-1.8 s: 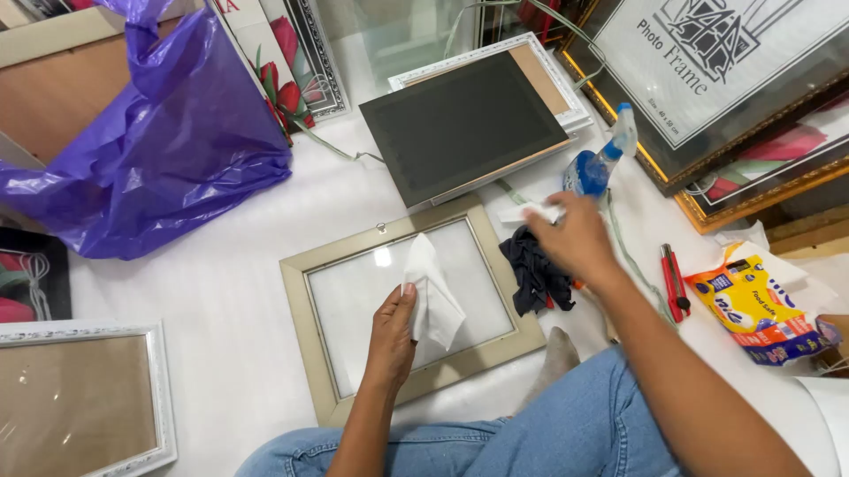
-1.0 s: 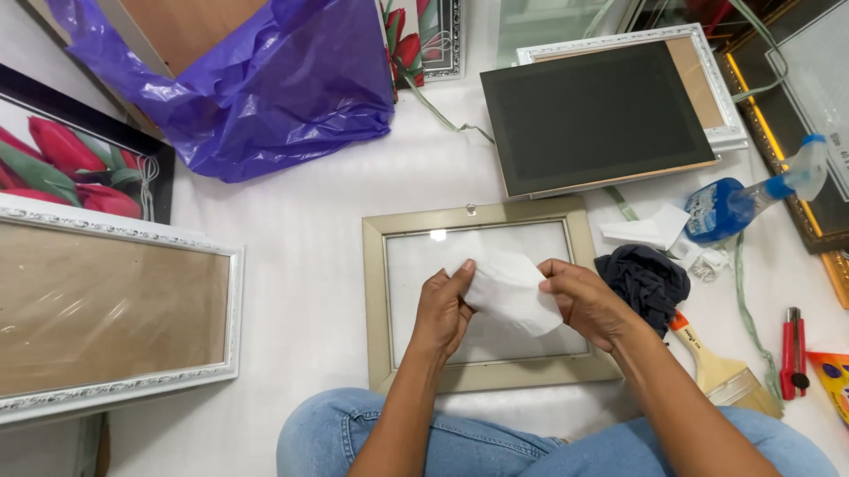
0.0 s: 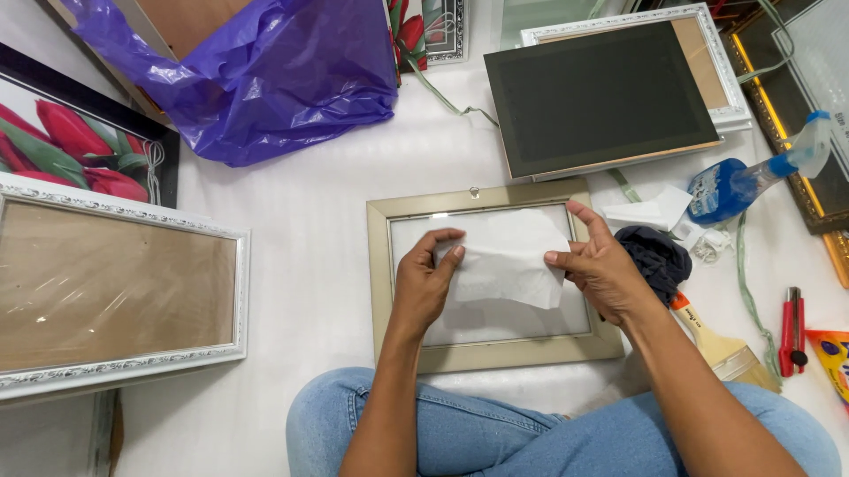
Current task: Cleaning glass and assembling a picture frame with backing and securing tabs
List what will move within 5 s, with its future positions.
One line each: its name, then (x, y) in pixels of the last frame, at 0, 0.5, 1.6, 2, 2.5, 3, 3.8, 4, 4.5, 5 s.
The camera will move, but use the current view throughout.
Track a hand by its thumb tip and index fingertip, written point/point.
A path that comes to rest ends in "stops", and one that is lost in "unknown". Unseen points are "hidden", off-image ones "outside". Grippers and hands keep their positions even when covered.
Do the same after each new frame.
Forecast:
white tissue: (508, 261) (506, 272) (481, 258) (410, 229) (532, 209) (489, 224) (422, 300) (421, 283) (401, 229) (409, 227)
left hand: (458, 251)/(461, 235) (468, 271)/(462, 266) (389, 255)/(364, 234) (392, 261)/(377, 246) (386, 261)/(374, 247) (390, 264)/(378, 247) (382, 260)/(376, 243) (382, 261)/(377, 244) (388, 259)/(377, 242) (393, 259)/(378, 243)
right hand: (554, 261)/(575, 212) (545, 272)/(551, 265) (470, 295)/(484, 263) (411, 266)/(418, 234) (511, 243)/(535, 219) (484, 267)/(498, 238) (442, 300)/(435, 293) (440, 288)/(428, 282) (409, 270)/(401, 241) (408, 267)/(409, 237)

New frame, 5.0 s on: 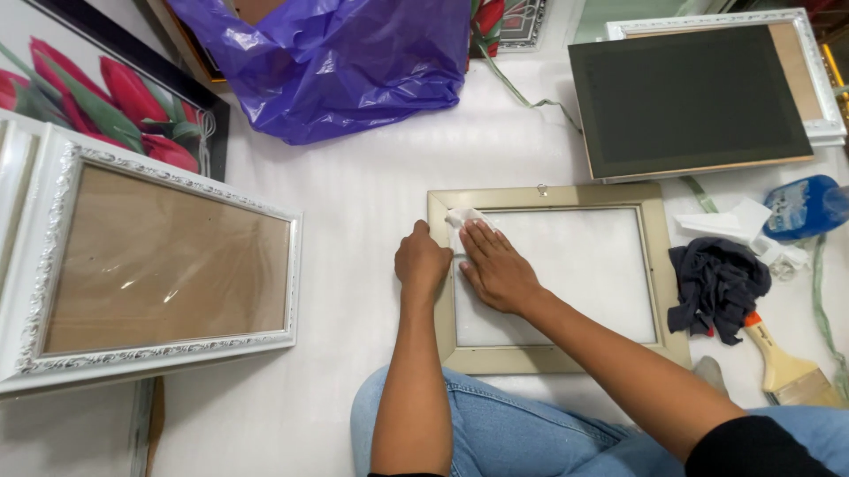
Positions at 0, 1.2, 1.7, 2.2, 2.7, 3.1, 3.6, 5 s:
beige and black picture frame with glass: (552, 278) (546, 281) (544, 283) (545, 281) (556, 280) (564, 285) (558, 284) (588, 286)
white tissue: (466, 223) (589, 292) (565, 279) (554, 307) (683, 244) (718, 267) (755, 274) hidden
black backing board: (687, 102) (687, 102) (687, 102) (687, 102) (691, 106) (718, 122) (709, 114) (709, 114)
left hand: (445, 254)/(427, 236) (444, 256)/(423, 236) (449, 256)/(426, 239) (444, 250)/(429, 252) (456, 248)/(426, 239) (444, 240)/(414, 223) (436, 235)/(399, 227) (477, 209)/(422, 204)
right hand: (462, 265)/(462, 233) (563, 322)/(588, 296) (558, 316)/(567, 281) (577, 319)/(559, 302) (654, 254)/(688, 233) (678, 284)/(699, 265) (820, 201)/(724, 233) (752, 298)/(733, 268)

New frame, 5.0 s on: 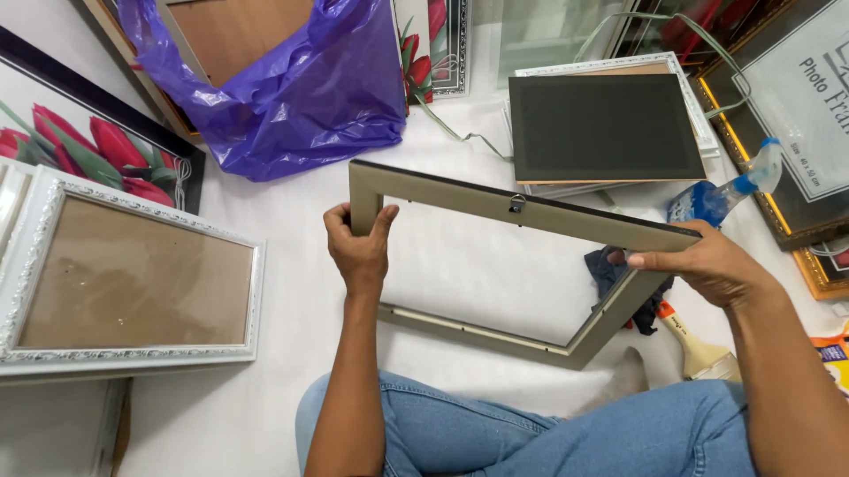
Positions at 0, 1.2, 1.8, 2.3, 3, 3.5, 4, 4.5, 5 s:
beige and black picture frame with glass: (501, 268) (490, 278) (519, 272) (506, 274) (477, 276) (447, 249) (452, 238) (472, 259) (459, 245)
white tissue: hidden (618, 300) (551, 312) (501, 341) hidden hidden (438, 222) (430, 221) (422, 221)
left hand: (396, 207)/(358, 210) (512, 228)/(441, 205) (567, 220)/(473, 179) (554, 233)/(485, 182) (500, 239)/(439, 180) (486, 225)/(429, 171) (495, 231)/(433, 172) (495, 243)/(437, 187) (474, 253)/(424, 201)
right hand: (639, 267)/(628, 246) (677, 294)/(607, 277) (567, 311)/(561, 309) (520, 331)/(495, 325) (545, 301)/(489, 323) (537, 256)/(491, 260) (489, 218)/(479, 200) (437, 214)/(421, 224) (433, 204)/(412, 215)

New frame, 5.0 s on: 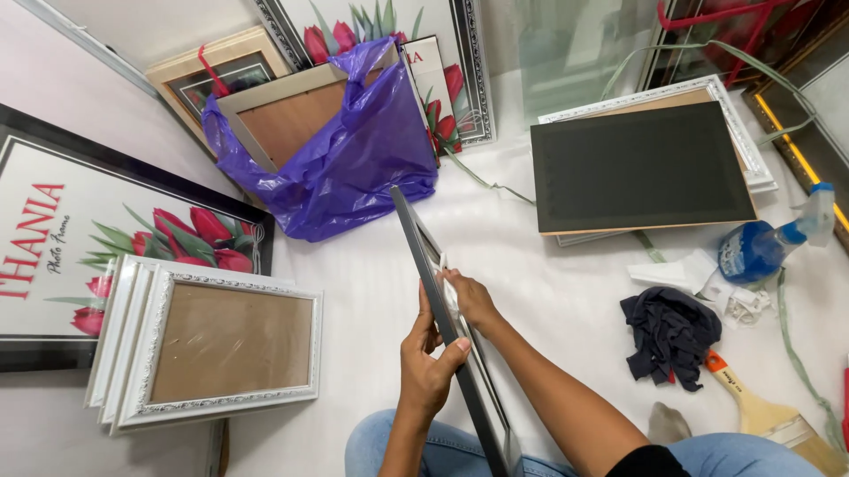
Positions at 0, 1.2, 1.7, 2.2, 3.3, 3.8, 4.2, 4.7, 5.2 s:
beige and black picture frame with glass: (458, 331) (450, 357) (447, 353) (452, 356) (455, 356) (453, 359) (455, 356) (456, 352) (453, 345)
white tissue: (448, 285) (435, 276) (459, 333) (486, 394) (470, 364) (463, 326) (434, 266) (443, 280) (420, 247)
left hand: (464, 345)/(432, 285) (441, 350)/(434, 326) (440, 350)/(426, 303) (445, 350)/(416, 293) (456, 354)/(426, 292) (448, 350)/(418, 295) (450, 346)/(419, 291) (451, 347)/(435, 293) (448, 344)/(438, 302)
right hand: (456, 272)/(441, 277) (451, 285)/(435, 280) (477, 344)/(464, 334) (497, 399)/(487, 403) (504, 406)/(471, 382) (482, 357)/(462, 340) (450, 306)/(432, 283) (448, 278)/(441, 272) (426, 249)/(422, 248)

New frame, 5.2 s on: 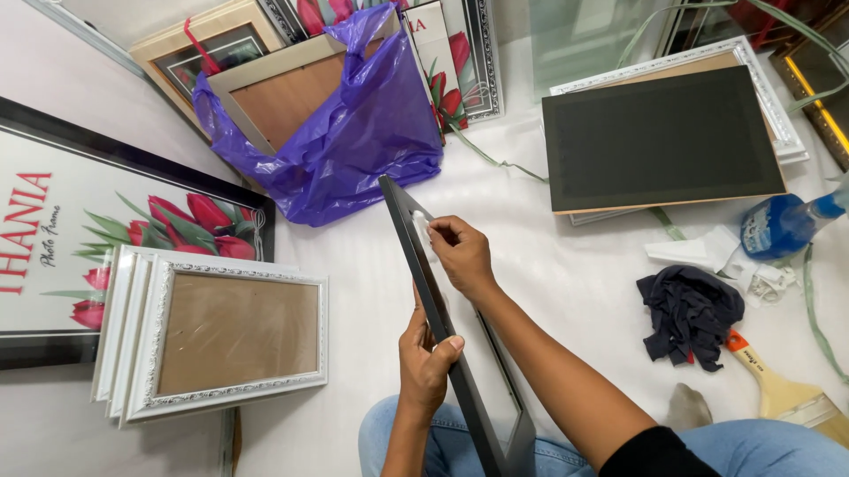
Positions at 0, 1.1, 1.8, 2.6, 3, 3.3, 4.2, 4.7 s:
white tissue: (423, 232) (458, 282) (506, 382) (459, 309) (441, 253) (451, 246) (505, 377) (490, 364)
left hand: (456, 339)/(444, 291) (453, 337)/(442, 295) (460, 339)/(435, 281) (454, 338)/(431, 281) (455, 339)/(422, 276) (449, 344)/(433, 278) (467, 334)/(429, 275) (459, 334)/(423, 274)
right hand: (429, 234)/(426, 233) (471, 286)/(469, 283) (495, 404)/(492, 388) (464, 323)/(462, 325) (446, 276)/(445, 279) (451, 258)/(450, 251) (505, 389)/(505, 386) (491, 399)/(487, 390)

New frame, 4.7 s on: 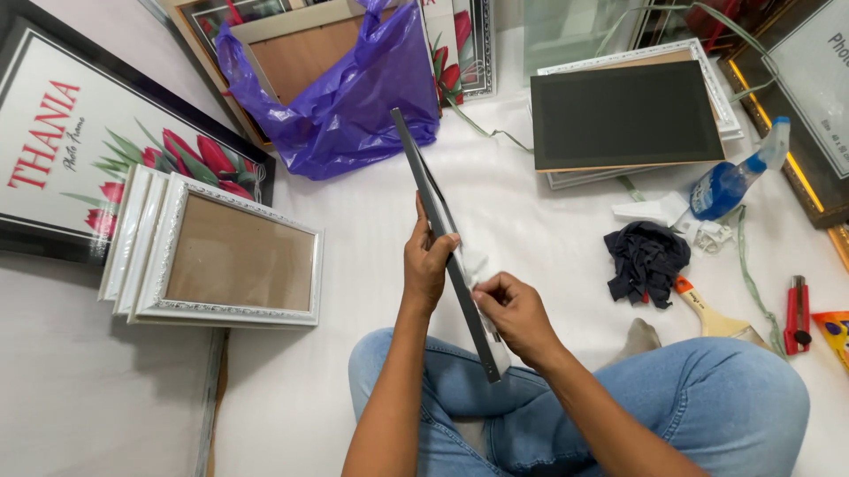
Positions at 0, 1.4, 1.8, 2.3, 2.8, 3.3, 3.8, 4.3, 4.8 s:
beige and black picture frame with glass: (451, 252) (445, 237) (447, 243) (450, 243) (449, 248) (466, 234) (492, 244) (515, 235) (475, 242)
white tissue: (476, 272) (447, 198) (466, 245) (477, 290) (430, 161) (469, 230) (522, 323) hidden hidden
left hand: (453, 241)/(423, 197) (449, 230)/(427, 186) (452, 231)/(422, 186) (456, 231)/(424, 190) (449, 235)/(424, 195) (473, 218)/(437, 176) (478, 204)/(432, 178) (452, 132)/(456, 137) (372, 211)/(373, 236)
right hand: (476, 300)/(473, 295) (448, 201)/(445, 202) (467, 255)/(466, 259) (484, 311)/(478, 308) (430, 172)/(430, 171) (520, 321)/(505, 323) (520, 349)/(532, 344) (550, 334)/(574, 312) (569, 202)/(580, 201)

